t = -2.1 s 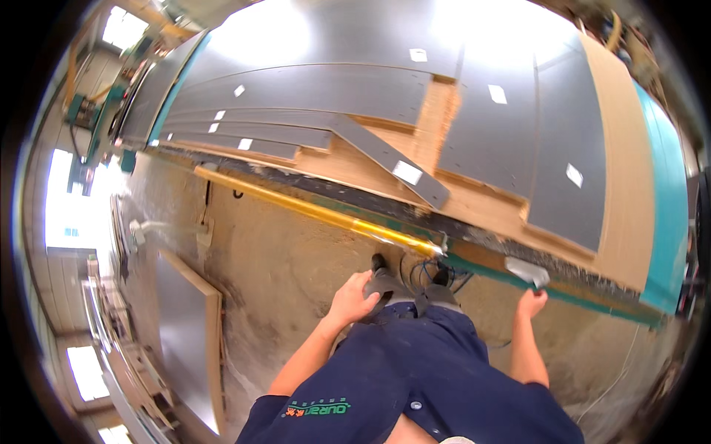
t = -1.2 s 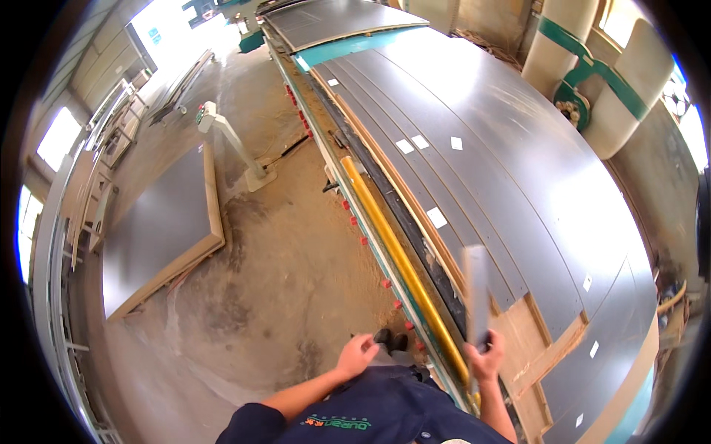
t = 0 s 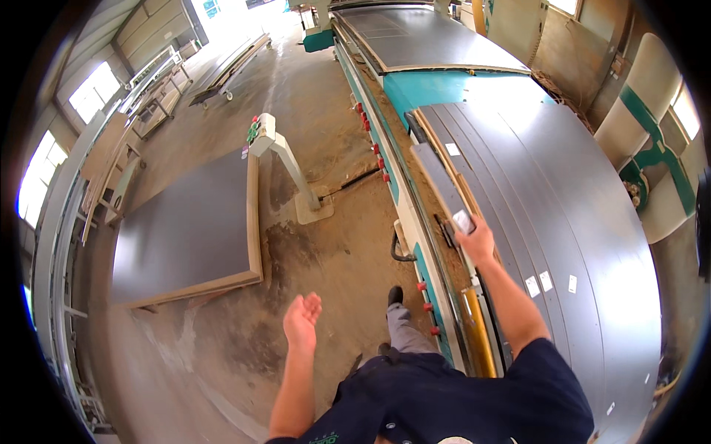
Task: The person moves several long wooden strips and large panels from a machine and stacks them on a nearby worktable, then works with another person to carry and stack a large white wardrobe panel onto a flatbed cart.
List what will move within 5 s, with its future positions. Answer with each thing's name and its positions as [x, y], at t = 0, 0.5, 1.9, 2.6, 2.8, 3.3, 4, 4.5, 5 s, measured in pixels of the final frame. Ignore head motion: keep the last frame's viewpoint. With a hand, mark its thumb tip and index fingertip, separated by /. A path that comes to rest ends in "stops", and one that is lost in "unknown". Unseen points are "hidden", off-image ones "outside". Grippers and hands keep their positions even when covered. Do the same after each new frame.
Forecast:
short gray strip with label: [442, 186] [433, 139] [358, 232] [410, 276] [407, 282] [448, 289] [423, 286] [388, 288] [335, 270]
second short gray strip: [468, 181] [468, 181] [362, 232] [402, 272] [401, 278] [436, 283] [413, 276] [384, 277] [340, 259]
medium-length gray strip with label: [514, 289] hidden [511, 309] [499, 310] [497, 307] [466, 282] [442, 324] [417, 319] [378, 300]
long gray strip with label: [532, 286] [532, 286] [532, 286] [532, 286] [532, 286] [532, 286] [530, 298] [526, 305] [551, 306]
left hand: [298, 299]/[305, 297] [285, 285]/[286, 285] [360, 204]/[369, 213] [413, 254]/[419, 258] [409, 259]/[415, 264] [444, 264]/[455, 264] [418, 264]/[427, 261] [375, 264]/[389, 259] [315, 250]/[328, 241]
right hand: [460, 234]/[472, 217] [446, 162]/[459, 151] [522, 359]/[538, 352] [514, 364]/[530, 349] [509, 361]/[531, 340] [491, 353]/[505, 335] [526, 320]/[543, 309] [525, 321]/[536, 313] [544, 318]/[559, 304]

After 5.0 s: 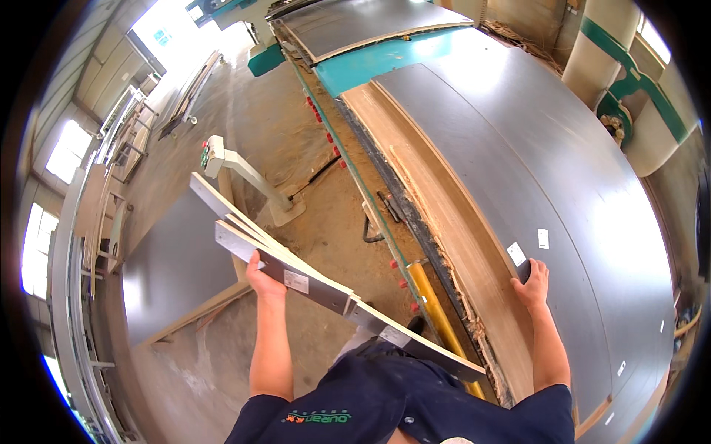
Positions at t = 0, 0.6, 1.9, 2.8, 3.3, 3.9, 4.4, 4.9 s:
short gray strip with label: [277, 268] [160, 290] [196, 153] [189, 125] [177, 138] [148, 159] [136, 175] [120, 193]
second short gray strip: [282, 256] [161, 275] [203, 143] [191, 118] [177, 135] [148, 156] [135, 174] [119, 193]
medium-length gray strip with label: [328, 287] [202, 284] [204, 131] [189, 114] [173, 134] [146, 156] [133, 176] [117, 195]
long gray strip with label: [521, 264] [494, 239] [290, 100] [240, 88] [203, 97] [166, 124] [139, 146] [123, 166]
second long gray strip with label: [514, 270] [472, 241] [247, 82] [216, 82] [188, 95] [154, 123] [132, 146] [115, 166]
left hand: [252, 254]/[264, 243] [136, 285]/[141, 273] [197, 147]/[203, 150] [188, 117]/[194, 124] [176, 134]/[181, 138] [146, 155]/[151, 158] [134, 175]/[137, 174] [119, 192]/[121, 192]
right hand: [516, 279]/[531, 260] [486, 252]/[502, 231] [296, 109]/[302, 110] [244, 86]/[249, 87] [205, 94]/[209, 95] [170, 120]/[171, 120] [142, 142]/[143, 141] [125, 161]/[125, 161]

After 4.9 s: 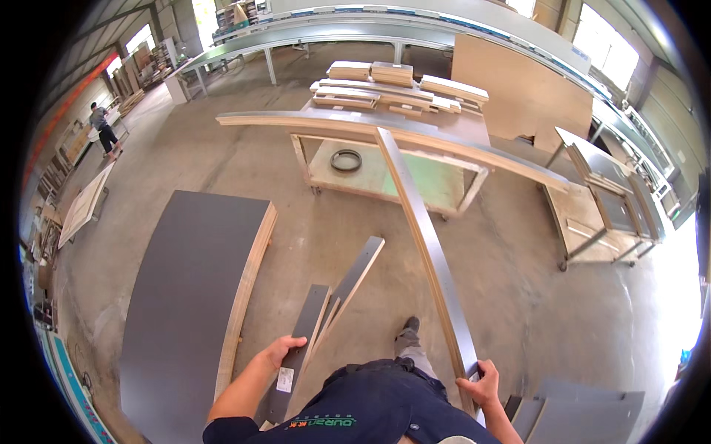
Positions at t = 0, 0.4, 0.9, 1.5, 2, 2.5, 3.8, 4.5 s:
short gray strip with label: [298, 347] [341, 297] [349, 218] [360, 204] [330, 195] [332, 185] [368, 147] [377, 126]
second short gray strip: [318, 334] [355, 283] [358, 210] [367, 200] [339, 195] [341, 185] [374, 143] [385, 126]
medium-length gray strip with label: [332, 311] [365, 251] [359, 188] [348, 181] [329, 182] [330, 170] [367, 132] [406, 132]
long gray strip with label: [463, 350] [483, 216] [459, 142] [411, 132] [421, 118] [421, 129] [393, 151] [393, 151]
second long gray strip with label: [454, 353] [477, 220] [454, 147] [409, 129] [420, 116] [421, 127] hidden hidden
left hand: [305, 342]/[311, 348] [346, 289]/[351, 295] [350, 210]/[356, 218] [362, 199]/[366, 206] [330, 192]/[337, 198] [334, 183]/[342, 188] [372, 139]/[369, 151] [384, 123]/[380, 131]
right hand: [460, 381]/[474, 370] [491, 235]/[496, 225] [474, 153]/[475, 146] [427, 130]/[425, 127] [431, 116]/[429, 112] [435, 127]/[432, 122] [397, 115]/[386, 102] [435, 127]/[428, 123]

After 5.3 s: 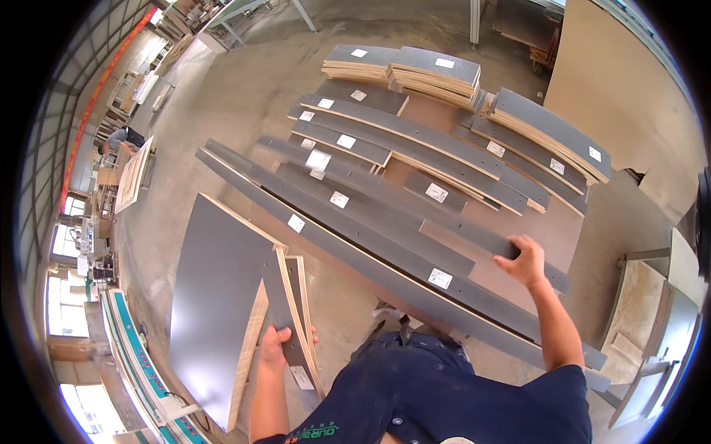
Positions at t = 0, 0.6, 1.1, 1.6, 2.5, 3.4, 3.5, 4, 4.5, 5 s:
short gray strip with label: [284, 327] [305, 336] [314, 348] [313, 350] [311, 358] [296, 261] [309, 271] [319, 291] [325, 297] [336, 300]
second short gray strip: [303, 315] [324, 327] [331, 335] [330, 339] [327, 347] hidden hidden hidden hidden hidden
medium-length gray strip with label: [422, 206] [462, 156] [465, 140] [419, 189] [389, 226] stops
left hand: [287, 331]/[299, 318] [308, 339]/[320, 328] [314, 346]/[327, 335] [315, 349]/[326, 339] [312, 355]/[323, 345] [310, 264]/[301, 253] [321, 270]/[314, 259] [318, 287]/[325, 279] [316, 292]/[333, 283] [326, 294]/[343, 285]
right hand: [499, 259]/[510, 242] [532, 233]/[541, 221] [533, 216]/[543, 206] [494, 247]/[503, 234] [451, 262]/[456, 244] [345, 314]/[346, 268] [361, 305]/[363, 262] [382, 317]/[378, 284] [390, 321]/[375, 295] [395, 326]/[382, 299]

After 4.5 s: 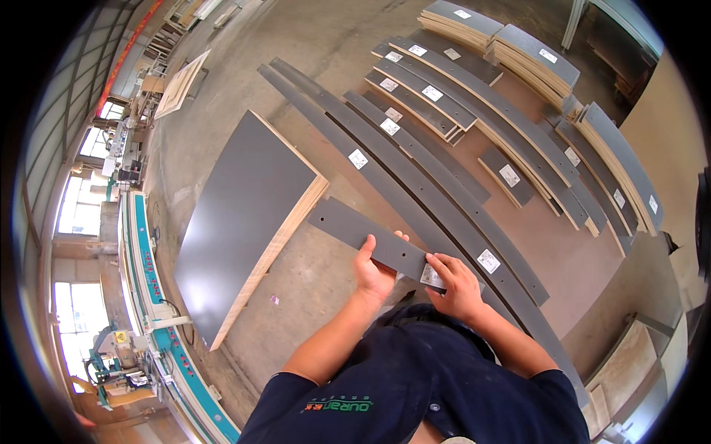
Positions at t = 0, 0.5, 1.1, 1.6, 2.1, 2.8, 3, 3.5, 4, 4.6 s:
short gray strip with label: [378, 243] [390, 249] [399, 222] [381, 186] [397, 181] [421, 137] [411, 116] [402, 85] [417, 98] [417, 98]
medium-length gray strip with label: [452, 188] [452, 188] [452, 188] [452, 188] [452, 188] [452, 188] [452, 188] [452, 188] [449, 190] [427, 140]
left hand: [369, 235]/[389, 231] [379, 241]/[398, 236] [364, 204]/[371, 201] [355, 176]/[364, 173] [355, 167]/[360, 167] [350, 190]/[355, 191] [345, 187]/[349, 189] [320, 204]/[325, 206] [337, 189]/[342, 191] [369, 211]/[377, 209]
right hand: [433, 289]/[431, 257] [436, 295]/[436, 263] [446, 277]/[444, 248] [434, 253]/[433, 224] [443, 249]/[443, 220] [461, 201]/[466, 174] [450, 170]/[451, 145] [437, 130]/[432, 109] [468, 213]/[476, 194] [463, 203]/[476, 184]

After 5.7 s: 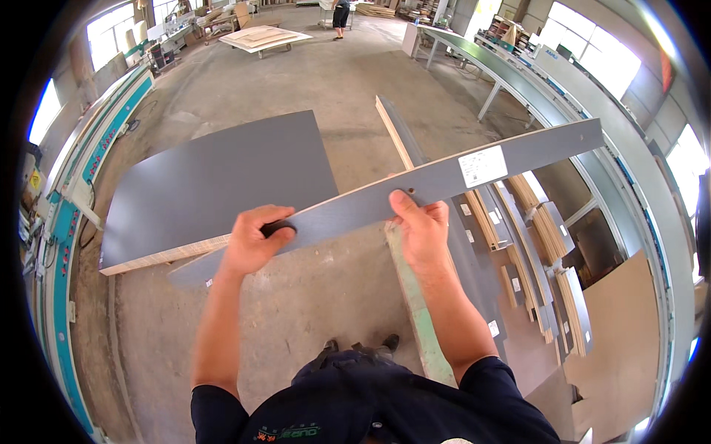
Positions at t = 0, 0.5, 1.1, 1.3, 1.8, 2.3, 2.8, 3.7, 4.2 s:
medium-length gray strip with label: [383, 201] [323, 225] [350, 227] [349, 225] [334, 216] [313, 221] [254, 250] [317, 259] [388, 259]
left hand: [290, 235]/[293, 216] [226, 257]/[225, 236] [243, 252]/[242, 229] [243, 251]/[243, 229] [245, 261]/[240, 233] [280, 275]/[270, 240] [213, 285]/[194, 255] [326, 264]/[326, 235] [211, 298]/[208, 281]
right hand: [399, 193]/[398, 181] [317, 233]/[322, 209] [336, 238]/[342, 212] [337, 233]/[342, 210] [333, 222]/[338, 200] [348, 220]/[349, 212] [453, 184]/[445, 178] [505, 204]/[475, 174] [564, 229]/[547, 195]

